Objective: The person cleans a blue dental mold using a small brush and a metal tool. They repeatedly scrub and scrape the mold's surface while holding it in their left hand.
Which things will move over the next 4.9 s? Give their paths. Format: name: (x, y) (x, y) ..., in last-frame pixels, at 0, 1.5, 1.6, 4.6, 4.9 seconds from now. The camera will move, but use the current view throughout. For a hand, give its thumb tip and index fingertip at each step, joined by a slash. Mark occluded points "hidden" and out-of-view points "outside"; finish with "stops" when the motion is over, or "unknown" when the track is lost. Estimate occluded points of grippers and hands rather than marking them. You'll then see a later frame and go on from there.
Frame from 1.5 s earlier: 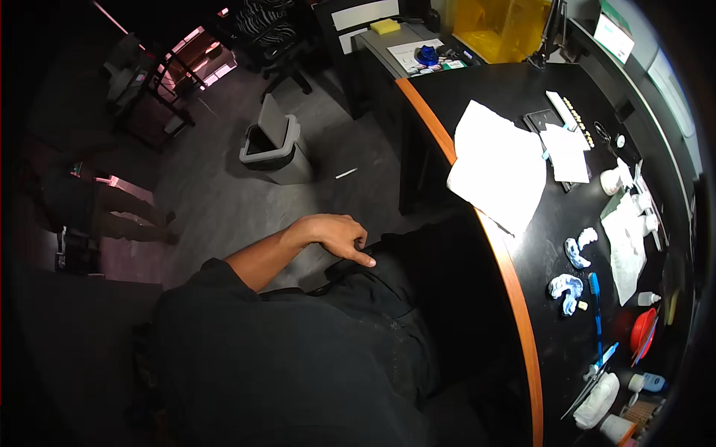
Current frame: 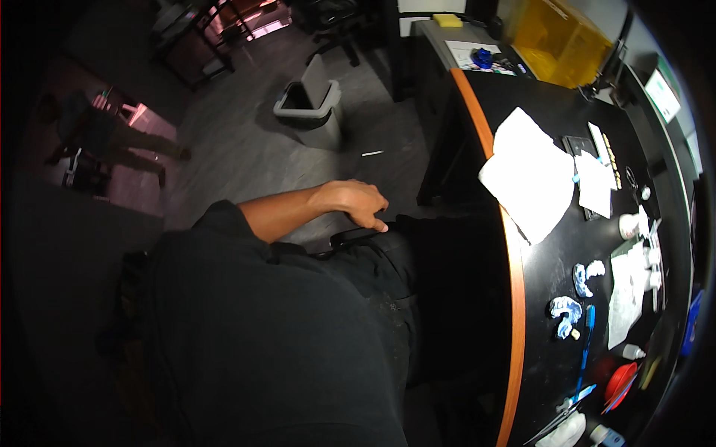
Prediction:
left hand: (384, 230)/(380, 209) (392, 244)/(415, 176) (393, 241)/(418, 185) (459, 372)/(492, 372) (595, 320)/(614, 291)
right hand: (578, 330)/(575, 340) (573, 353)/(569, 358) (575, 352)/(572, 358) unknown

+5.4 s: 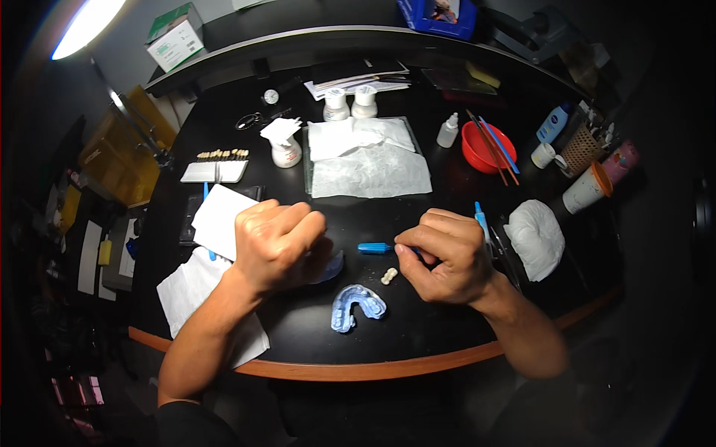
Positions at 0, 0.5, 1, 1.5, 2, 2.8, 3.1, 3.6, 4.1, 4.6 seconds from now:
left hand: (313, 237)/(302, 241) (295, 228)/(281, 237) (282, 215)/(270, 225) (291, 232)/(284, 227) (290, 223)/(290, 217) (292, 225)/(295, 218) (285, 213)/(285, 209) (287, 223)/(282, 221) (281, 214)/(279, 214) (310, 237)/(296, 227)
right hand: (405, 245)/(407, 248) (500, 224)/(503, 220) (408, 257)/(407, 244) (398, 257)/(392, 246) (395, 266)/(387, 257) (397, 263)/(389, 255) (395, 266)/(388, 257) (407, 251)/(398, 244) (404, 259)/(394, 252) (402, 261)/(392, 254)

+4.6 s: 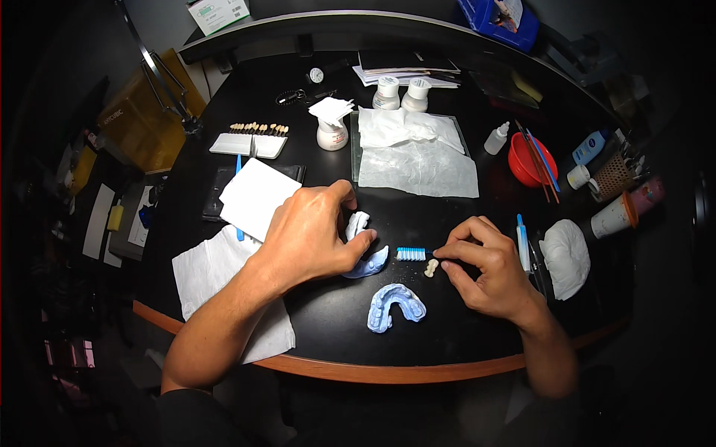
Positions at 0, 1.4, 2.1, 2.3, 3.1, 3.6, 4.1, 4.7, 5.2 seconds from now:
small pale blue partial dental mold: (357, 227) (400, 212) (361, 174) (357, 168) (375, 192) (380, 202) (367, 196) (380, 206) (386, 208)
metal scalpel tool: hidden hidden hidden hidden hidden hidden hidden (611, 280) (553, 207)
left hand: (357, 225)/(343, 212) (397, 222)/(397, 189) (357, 181)/(357, 142) (360, 184)/(355, 140) (393, 227)/(384, 163) (394, 235)/(384, 175) (382, 224)/(370, 166) (401, 236)/(397, 174) (403, 241)/(398, 177)
right hand: (448, 264)/(440, 255) (470, 229)/(470, 223) (539, 238)/(539, 234) (532, 239)/(532, 237) (527, 246)/(525, 244) (552, 225)/(551, 226) (606, 274)/(606, 272) (610, 298)/(610, 300) (517, 206)/(530, 189)

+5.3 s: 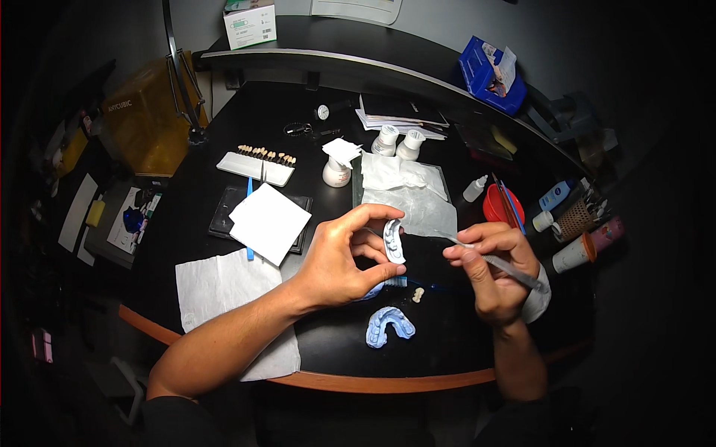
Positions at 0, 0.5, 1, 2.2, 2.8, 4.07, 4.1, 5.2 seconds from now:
small pale blue partial dental mold: (394, 241) (399, 250) (396, 256) (391, 268) (390, 273) (393, 274) (393, 275) (396, 284)
metal scalpel tool: (498, 263) (458, 299) (457, 293) (448, 322) (445, 320) (450, 326) stops
left hand: (400, 272)/(402, 216) (401, 279)/(410, 221) (404, 282)/(407, 228) (407, 288)/(388, 248) (406, 294)/(383, 259) (405, 295)/(388, 263) (406, 294)/(389, 263) (407, 299)/(390, 283)
right hand: (462, 252)/(478, 246) (433, 289)/(443, 277) (436, 287)/(443, 274) (420, 298)/(430, 291) (419, 296)/(427, 294) (422, 304)/(433, 302) (422, 304)/(433, 302) (421, 308)/(431, 309)

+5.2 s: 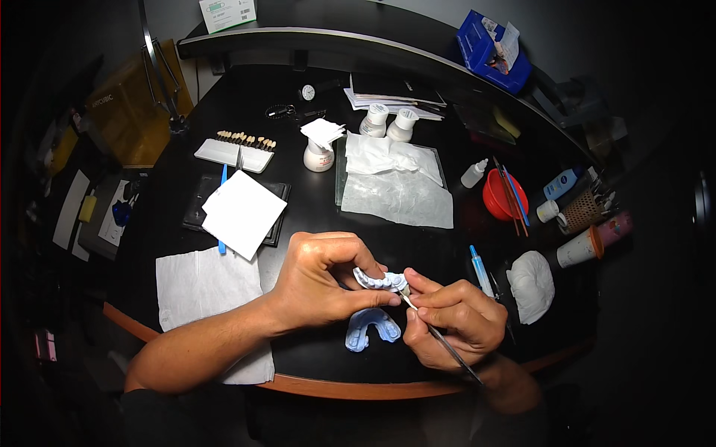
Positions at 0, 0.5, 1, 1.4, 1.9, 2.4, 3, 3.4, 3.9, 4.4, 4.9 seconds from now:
small pale blue partial dental mold: (379, 282) (379, 279) (377, 278) (379, 278) (379, 273) (380, 272) (394, 257) stops
metal scalpel tool: (441, 339) (442, 335) (444, 332) (451, 327) (450, 328) (452, 326) (456, 321) (453, 321) (447, 325) stops
left hand: (392, 298)/(373, 281) (390, 297)/(373, 279) (392, 293)/(374, 277) (391, 292)/(376, 276) (391, 297)/(384, 259) (391, 296)/(385, 258) (389, 279)/(387, 231) (391, 281)/(394, 234) stops
right hand: (405, 311)/(417, 312) (408, 309)/(422, 309) (411, 306)/(424, 309) (415, 300)/(428, 305) (415, 301)/(426, 302) (414, 300)/(426, 302) (418, 297)/(431, 292) (415, 296)/(428, 295) (412, 297)/(424, 300) (410, 300)/(423, 304) (409, 301)/(419, 306)

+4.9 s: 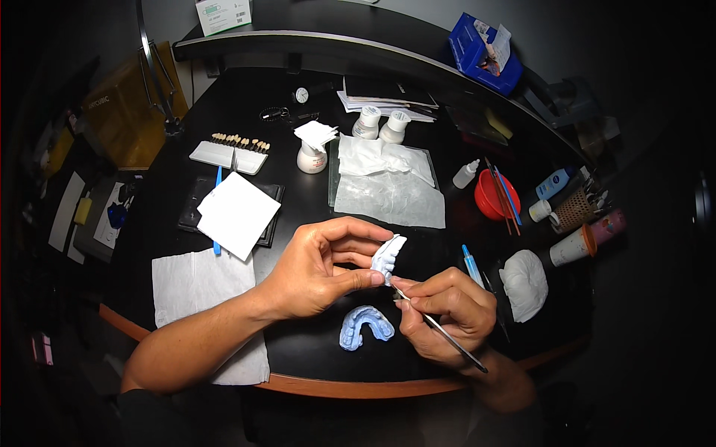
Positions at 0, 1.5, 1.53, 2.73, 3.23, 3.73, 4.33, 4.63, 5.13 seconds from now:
small pale blue partial dental mold: (386, 258) (358, 229) (359, 231) (371, 240) (372, 245) (375, 242) (381, 235) stops
metal scalpel tool: (440, 329) (437, 285) (442, 285) (452, 292) (443, 299) (450, 298) (441, 303) (448, 294) (445, 297)
left hand: (380, 282)/(387, 237) (367, 264)/(362, 205) (368, 264)/(363, 205) (372, 274)/(378, 216) (371, 276)/(379, 224) (373, 274)/(382, 222) (372, 255)/(385, 220) (368, 243)/(387, 227) (367, 243)/(386, 227)
right hand: (401, 301)/(411, 305) (419, 268)/(426, 264) (421, 266)/(428, 261) (428, 264)/(430, 258) (424, 272)/(423, 264) (429, 272)/(432, 266) (422, 272)/(428, 267) (431, 265)/(438, 258) (425, 267)/(434, 262)

